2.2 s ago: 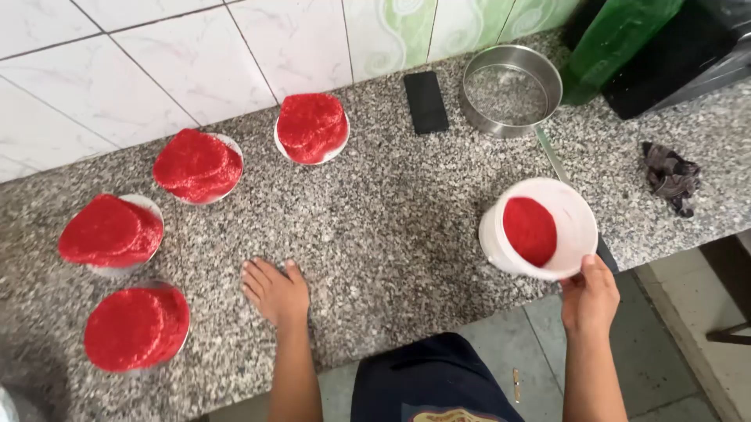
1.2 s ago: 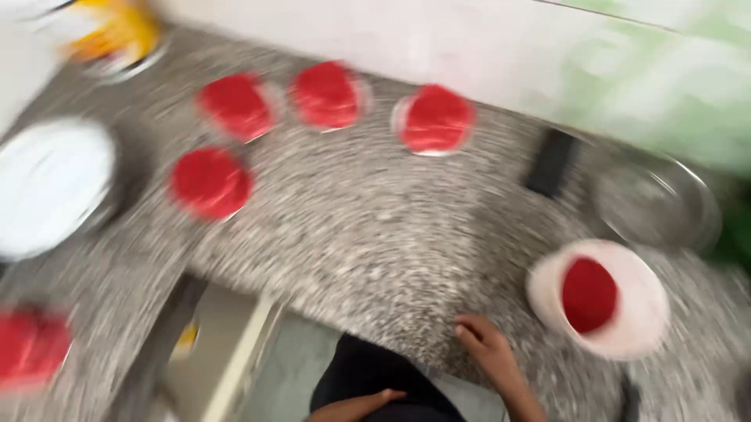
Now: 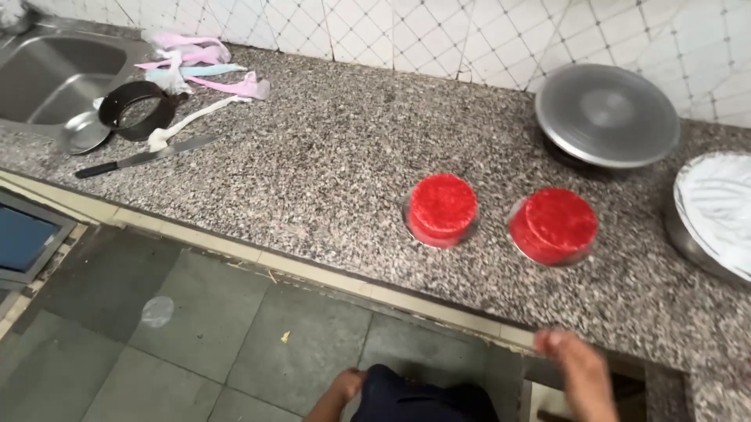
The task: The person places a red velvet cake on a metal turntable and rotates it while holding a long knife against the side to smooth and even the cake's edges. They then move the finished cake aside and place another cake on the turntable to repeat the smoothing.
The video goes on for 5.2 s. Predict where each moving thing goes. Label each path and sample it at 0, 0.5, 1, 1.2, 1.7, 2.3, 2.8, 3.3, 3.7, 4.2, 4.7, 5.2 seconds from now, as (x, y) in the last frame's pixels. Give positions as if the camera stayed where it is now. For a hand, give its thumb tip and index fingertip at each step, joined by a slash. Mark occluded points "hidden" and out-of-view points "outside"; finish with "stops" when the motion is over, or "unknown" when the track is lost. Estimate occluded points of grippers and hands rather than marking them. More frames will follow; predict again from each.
round metal cake turntable: (607, 115) (501, 102) (428, 82) (328, 79) (264, 124) (259, 139) (257, 127) stops
long palette knife with black handle: (147, 156) (147, 156) (147, 156) (147, 156) (147, 156) outside (117, 160) (240, 157) (315, 218) (399, 303) (400, 270) (409, 287)
red velvet cake on a round board: (442, 209) (442, 209) (442, 209) (442, 209) (442, 209) (442, 209) (442, 209) (442, 209) (442, 209) (442, 209) (442, 209) (413, 170)
right hand: (557, 339)/(544, 338) (535, 118)/(575, 121) (460, 96)/(478, 98) (359, 86)/(383, 95) (302, 127)/(313, 126) (307, 149)/(318, 152) (238, 207)/(243, 206) (241, 197)/(249, 189) (313, 224)/(312, 229) (390, 286)/(385, 299) (393, 252)/(388, 260) (400, 263)/(395, 274)

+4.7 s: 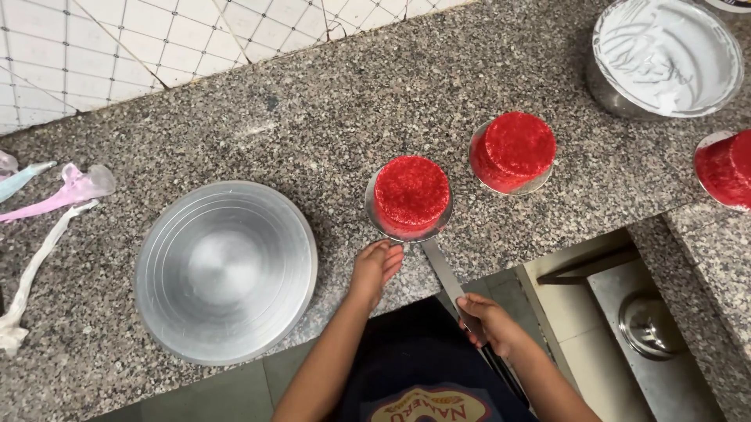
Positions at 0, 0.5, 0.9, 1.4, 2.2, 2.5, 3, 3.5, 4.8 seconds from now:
round metal cake turntable: (225, 271) (225, 271) (225, 271) (225, 271) (225, 271) (225, 271) (247, 255) (323, 178) (346, 179)
long palette knife with black handle: (460, 299) (475, 307) (472, 307) (442, 291) (431, 291) (441, 291) (459, 284) (461, 309) (433, 249)
red velvet cake on a round board: (411, 196) (415, 198) (379, 216) (226, 275) (228, 268) (228, 268) (239, 246) (323, 165) (339, 164)
left hand: (383, 245)/(390, 241) (393, 233)/(395, 228) (356, 282)/(363, 261) (236, 338)/(239, 327) (231, 357)/(235, 334) (193, 367)/(194, 362) (179, 306)/(192, 304) (272, 221)/(279, 220) (260, 208)/(269, 212)
right hand: (461, 299)/(461, 308) (473, 304)/(475, 317) (465, 301)/(467, 313) (436, 293)/(438, 304) (424, 292)/(426, 302) (426, 300)/(435, 303) (454, 284)/(430, 281) (459, 310)/(439, 295) (437, 249)/(433, 225)

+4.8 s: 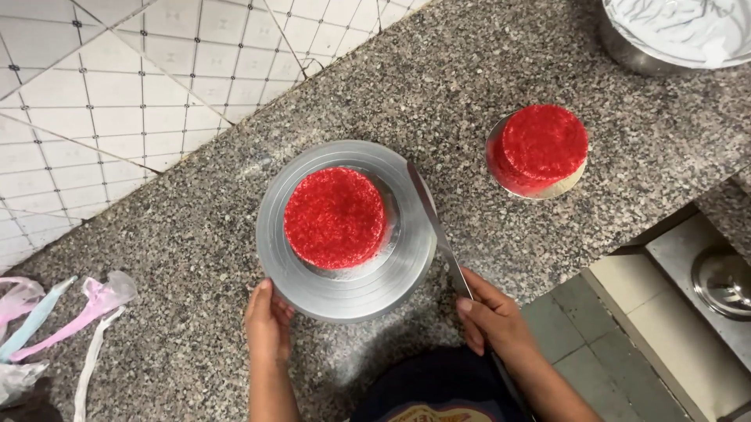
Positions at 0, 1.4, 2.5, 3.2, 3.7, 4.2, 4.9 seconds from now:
long palette knife with black handle: (460, 279) (459, 284) (444, 290) (438, 291) (442, 286) stops
red velvet cake on a round board: (334, 218) (329, 217) (338, 224) (340, 230) (343, 231) (345, 230) (347, 225)
left hand: (263, 283)/(274, 283) (288, 294)/(296, 289) (292, 304)/(305, 305) (295, 311)/(310, 311) (297, 314)/(310, 314) stops
right hand: (462, 301)/(452, 268) (458, 310)/(456, 273) (441, 305)/(435, 272) (436, 308)/(429, 277) (441, 301)/(433, 269) stops

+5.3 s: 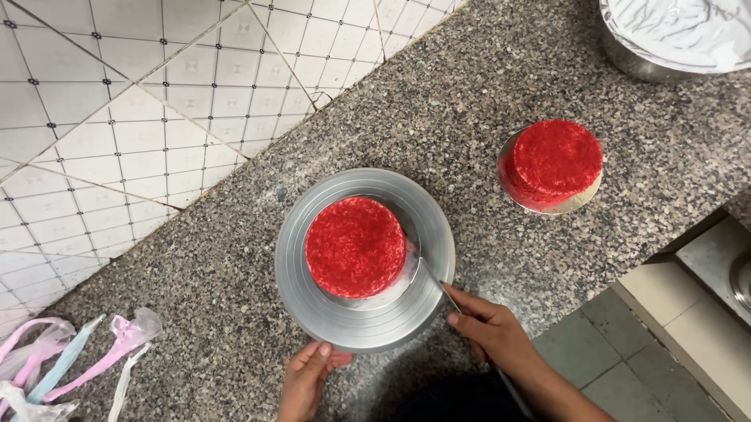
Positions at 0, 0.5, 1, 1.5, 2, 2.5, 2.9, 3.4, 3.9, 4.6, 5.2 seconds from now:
long palette knife with black handle: (451, 300) (452, 300) (449, 298) (446, 300) (450, 298) (445, 298) (447, 298) (451, 295) (448, 298) (483, 307) (452, 300)
left hand: (317, 343)/(335, 340) (324, 348)/(339, 343) (321, 345)/(334, 338) (320, 343)/(333, 335) (317, 341)/(332, 338) (317, 341)/(332, 334) (320, 341)/(333, 335) (318, 342)/(330, 337) (319, 343)/(333, 337) (294, 334)/(306, 330) (315, 340)/(328, 337)
right hand: (452, 319)/(442, 288) (451, 316)/(443, 286) (449, 317)/(440, 285) (449, 320)/(439, 289) (452, 317)/(443, 285) (448, 319)/(439, 288) (447, 319)/(439, 288) (451, 313)/(444, 280) (448, 317)/(439, 286) (479, 320)/(479, 292) (461, 327)/(452, 293)

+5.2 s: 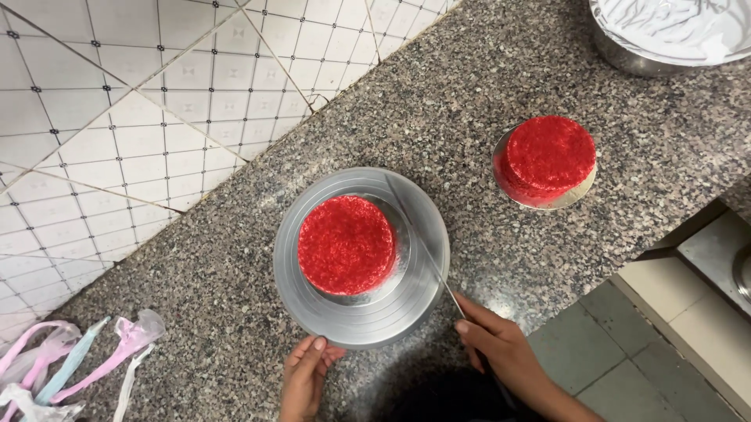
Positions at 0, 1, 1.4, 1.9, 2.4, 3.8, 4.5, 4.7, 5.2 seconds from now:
long palette knife with black handle: (453, 299) (439, 294) stops
right hand: (462, 325)/(453, 292) (445, 314)/(436, 286) (441, 316)/(431, 288) (443, 313)/(433, 286) (444, 314)/(433, 290) (445, 309)/(435, 284) (442, 309)/(433, 283) (443, 309)/(435, 284) (441, 313)/(430, 288)

